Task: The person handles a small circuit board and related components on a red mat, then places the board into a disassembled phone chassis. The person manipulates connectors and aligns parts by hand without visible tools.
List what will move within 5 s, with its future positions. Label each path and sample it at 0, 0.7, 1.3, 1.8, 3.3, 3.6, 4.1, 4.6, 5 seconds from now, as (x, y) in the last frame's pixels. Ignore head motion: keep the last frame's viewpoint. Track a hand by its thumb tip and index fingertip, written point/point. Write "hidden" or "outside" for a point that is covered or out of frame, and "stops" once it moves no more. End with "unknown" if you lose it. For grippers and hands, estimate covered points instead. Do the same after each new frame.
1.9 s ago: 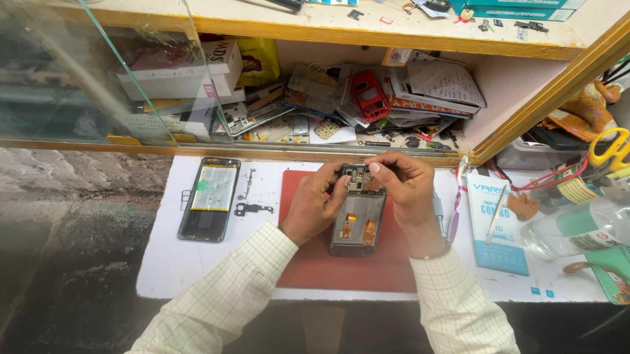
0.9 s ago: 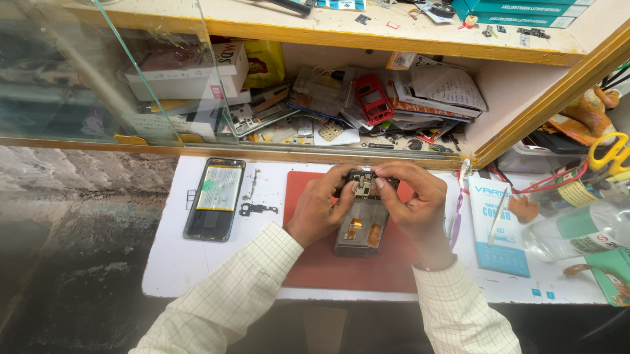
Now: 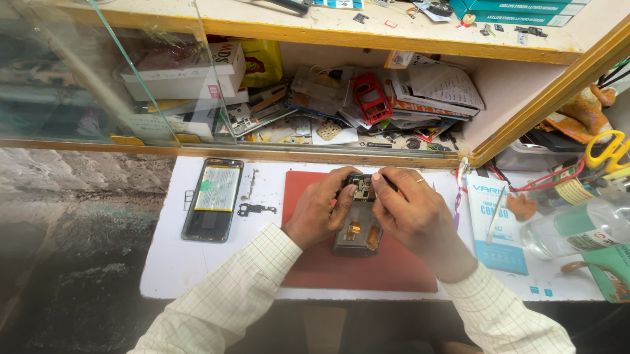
small circuit board: (361, 188) (368, 191) (375, 186) (381, 184) (375, 185) (382, 192) (380, 192) (377, 187) (377, 186)
silver precision screwdriver: (447, 217) (447, 217) (447, 217) (447, 217) (447, 217) (447, 217) (447, 217) (461, 213) (468, 224)
purple and white toothbrush: (459, 202) (459, 202) (459, 202) (459, 202) (459, 202) (459, 202) (459, 202) (480, 215) (479, 219)
left hand: (354, 189)/(356, 172) (354, 190)/(361, 174) (368, 186)/(371, 174) (368, 189)/(373, 178) (372, 188)/(378, 162) (373, 190)/(380, 169) (374, 189)/(376, 178) (371, 185)/(372, 172) (371, 186)/(370, 171)
right hand: (378, 194)/(376, 176) (380, 193)/(387, 178) (376, 194)/(397, 177) (375, 194)/(395, 180) (385, 184)/(392, 177) (408, 196)/(417, 189) (448, 261)/(447, 252) (457, 248)/(451, 231) (467, 274)/(453, 251)

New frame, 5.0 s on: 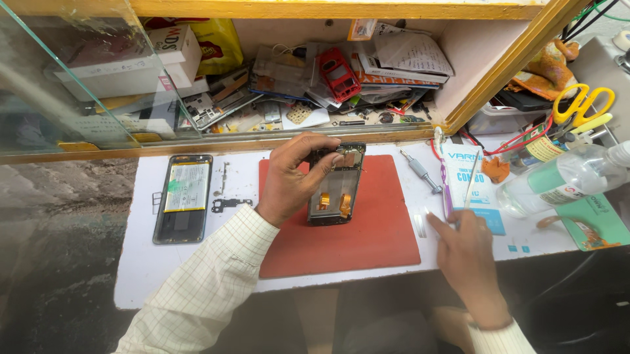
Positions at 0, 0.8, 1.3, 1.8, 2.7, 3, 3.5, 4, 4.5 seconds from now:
left hand: (339, 158)/(336, 144) (342, 160)/(341, 145) (341, 164)/(342, 153) (336, 169)/(341, 154) (336, 170)/(335, 153) (336, 171)/(337, 160) stops
right hand: (444, 237)/(429, 216) (439, 268)/(442, 244) (442, 266)/(447, 242) (378, 197)/(384, 178) (347, 168)/(352, 160) stops

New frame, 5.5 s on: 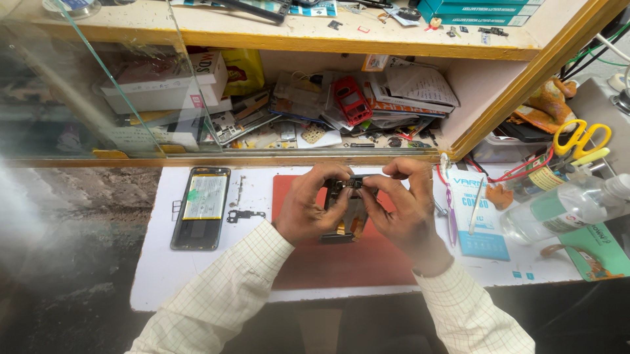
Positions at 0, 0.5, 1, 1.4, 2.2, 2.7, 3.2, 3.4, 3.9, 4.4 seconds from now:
small circuit board: (350, 184) (349, 185) (347, 184) (346, 186) (343, 182) (338, 177) (345, 175) (344, 175) (345, 176) (340, 168)
left hand: (347, 194)/(345, 176) (346, 194)/(348, 176) (347, 192)/(348, 171) (345, 191)/(350, 179) (345, 186)/(347, 170) (340, 180)/(333, 162) (339, 172)/(338, 156) (341, 167)/(340, 162) (341, 163)/(342, 165) (326, 153)/(340, 158)
right hand: (364, 189)/(370, 179) (362, 189)/(364, 182) (358, 188)/(362, 182) (359, 184)/(361, 180) (358, 183)/(355, 168) (353, 187)/(350, 163) (356, 170)/(359, 150) (353, 176)/(357, 153) (350, 180)/(352, 156) (352, 169)/(354, 147)

